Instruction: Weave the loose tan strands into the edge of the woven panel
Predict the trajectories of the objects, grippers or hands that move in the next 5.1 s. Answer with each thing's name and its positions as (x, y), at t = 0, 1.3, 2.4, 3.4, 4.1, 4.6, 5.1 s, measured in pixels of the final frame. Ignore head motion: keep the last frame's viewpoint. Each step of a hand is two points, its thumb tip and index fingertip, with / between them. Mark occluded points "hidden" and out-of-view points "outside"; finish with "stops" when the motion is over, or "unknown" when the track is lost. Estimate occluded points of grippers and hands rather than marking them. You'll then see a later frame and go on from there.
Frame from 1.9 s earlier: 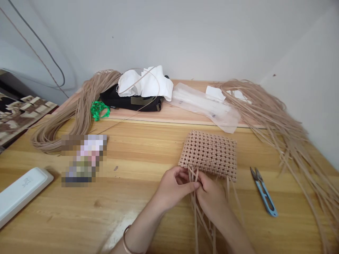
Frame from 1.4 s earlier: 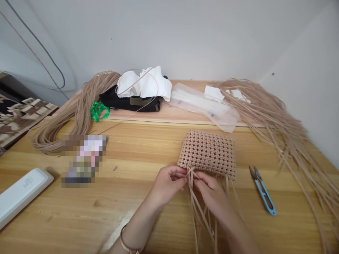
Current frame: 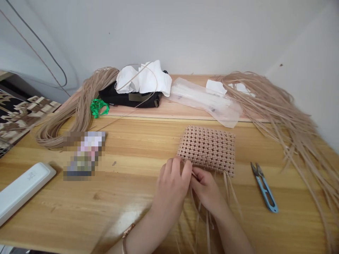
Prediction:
loose tan working strands: (197, 205) (198, 205) (196, 204) (198, 201) (199, 199) (200, 200) (198, 192)
left hand: (182, 172)/(188, 165) (182, 173)/(184, 174) (184, 178)/(188, 180) (194, 166)/(190, 176) (194, 170)/(192, 174) (195, 170)/(190, 175) (193, 168)/(187, 174)
right hand: (187, 174)/(182, 178) (186, 173)/(179, 174) (186, 172)/(181, 175) (188, 172)/(182, 177) (189, 174)/(187, 182) (189, 175)/(193, 183) (196, 171)/(194, 181)

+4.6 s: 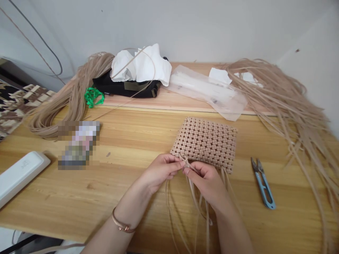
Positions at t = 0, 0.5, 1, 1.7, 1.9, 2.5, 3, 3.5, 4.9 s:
loose tan working strands: (193, 194) (191, 186) (191, 188) (191, 188) (191, 189) (194, 189) (193, 189) (193, 190) (189, 190)
right hand: (184, 168)/(187, 176) (191, 164)/(189, 175) (190, 166)/(188, 167) (190, 166)/(187, 168) (188, 165)/(186, 170) (191, 166)/(189, 170) (192, 165)/(187, 169) (190, 168)/(185, 171) (189, 170)/(185, 173)

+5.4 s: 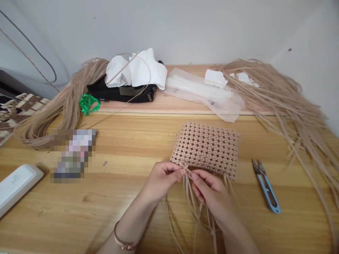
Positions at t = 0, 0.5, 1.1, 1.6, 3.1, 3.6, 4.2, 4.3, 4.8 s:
loose tan working strands: (191, 196) (192, 198) (194, 199) (195, 199) (195, 204) (196, 205) (190, 205) (190, 205) (190, 201)
left hand: (187, 171)/(185, 176) (189, 172)/(183, 181) (189, 172)/(186, 184) (188, 171)/(185, 185) (191, 177)/(189, 176) (193, 179)/(192, 177) (191, 175)/(186, 176) (189, 173)/(186, 177) (179, 170)/(184, 176)
right hand: (192, 173)/(184, 176) (191, 175)/(187, 181) (189, 175)/(182, 180) (190, 175)/(181, 179) (188, 174)/(187, 188) (187, 173)/(187, 185) (183, 182)/(172, 186) (184, 179)/(175, 183) (186, 174)/(179, 172)

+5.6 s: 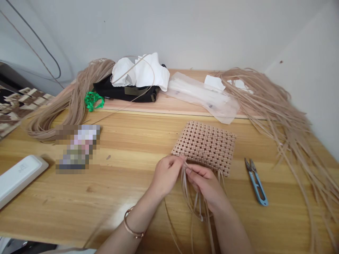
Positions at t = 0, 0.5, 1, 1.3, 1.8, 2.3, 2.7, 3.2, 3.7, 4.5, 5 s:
loose tan working strands: (187, 193) (188, 194) (188, 198) (188, 196) (186, 195) (196, 183) (200, 188) (201, 190) (199, 192) (181, 189) (182, 191)
left hand: (181, 160)/(180, 171) (195, 165)/(191, 171) (189, 160)/(192, 167) (190, 161)/(193, 169) (189, 162)/(189, 172) (189, 163)/(192, 171) (190, 164)/(193, 172) (190, 164)/(192, 172) (189, 165)/(190, 172) (190, 164)/(186, 171) (185, 159)/(182, 171)
right hand: (186, 168)/(179, 168) (186, 169)/(186, 177) (189, 168)/(183, 167) (191, 167)/(187, 169) (191, 167)/(188, 170) (197, 170)/(194, 177) (194, 170)/(191, 179) (190, 169)/(190, 170) (189, 171)/(185, 171) (180, 169)/(178, 167) (178, 170)/(174, 165)

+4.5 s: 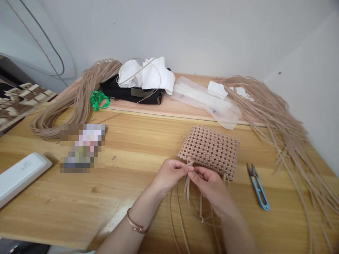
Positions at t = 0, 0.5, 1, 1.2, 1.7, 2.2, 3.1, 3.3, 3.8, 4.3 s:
loose tan working strands: (188, 192) (190, 193) (189, 194) (190, 194) (191, 193) (194, 193) stops
left hand: (198, 168)/(193, 174) (191, 162)/(188, 174) (189, 164)/(186, 173) (189, 165)/(185, 172) (189, 167)/(187, 171) (192, 166)/(190, 170) (192, 168)/(193, 168) (192, 168)/(192, 167) (192, 170)/(190, 169) (190, 168)/(188, 172)

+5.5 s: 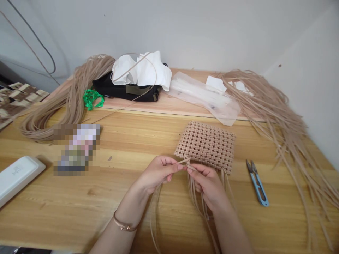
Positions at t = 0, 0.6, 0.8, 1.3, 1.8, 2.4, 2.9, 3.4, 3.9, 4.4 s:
loose tan working strands: (192, 192) (192, 192) (191, 192) (191, 193) (192, 194) (195, 198) (193, 198) (200, 199) (198, 194) (201, 205)
left hand: (185, 165)/(181, 169) (185, 166)/(180, 169) (187, 169)/(183, 171) (185, 173)/(182, 179) (182, 175)/(177, 184) (191, 180)/(190, 188) (194, 179)/(194, 178) (192, 180)/(187, 178) (181, 165)/(182, 164) (186, 166)/(191, 165)
right hand: (188, 167)/(183, 167) (186, 167)/(181, 166) (186, 167)/(181, 167) (185, 167)/(181, 169) (185, 166)/(188, 174) (186, 166)/(182, 168) (185, 165)/(183, 167) (185, 169)/(180, 169) stops

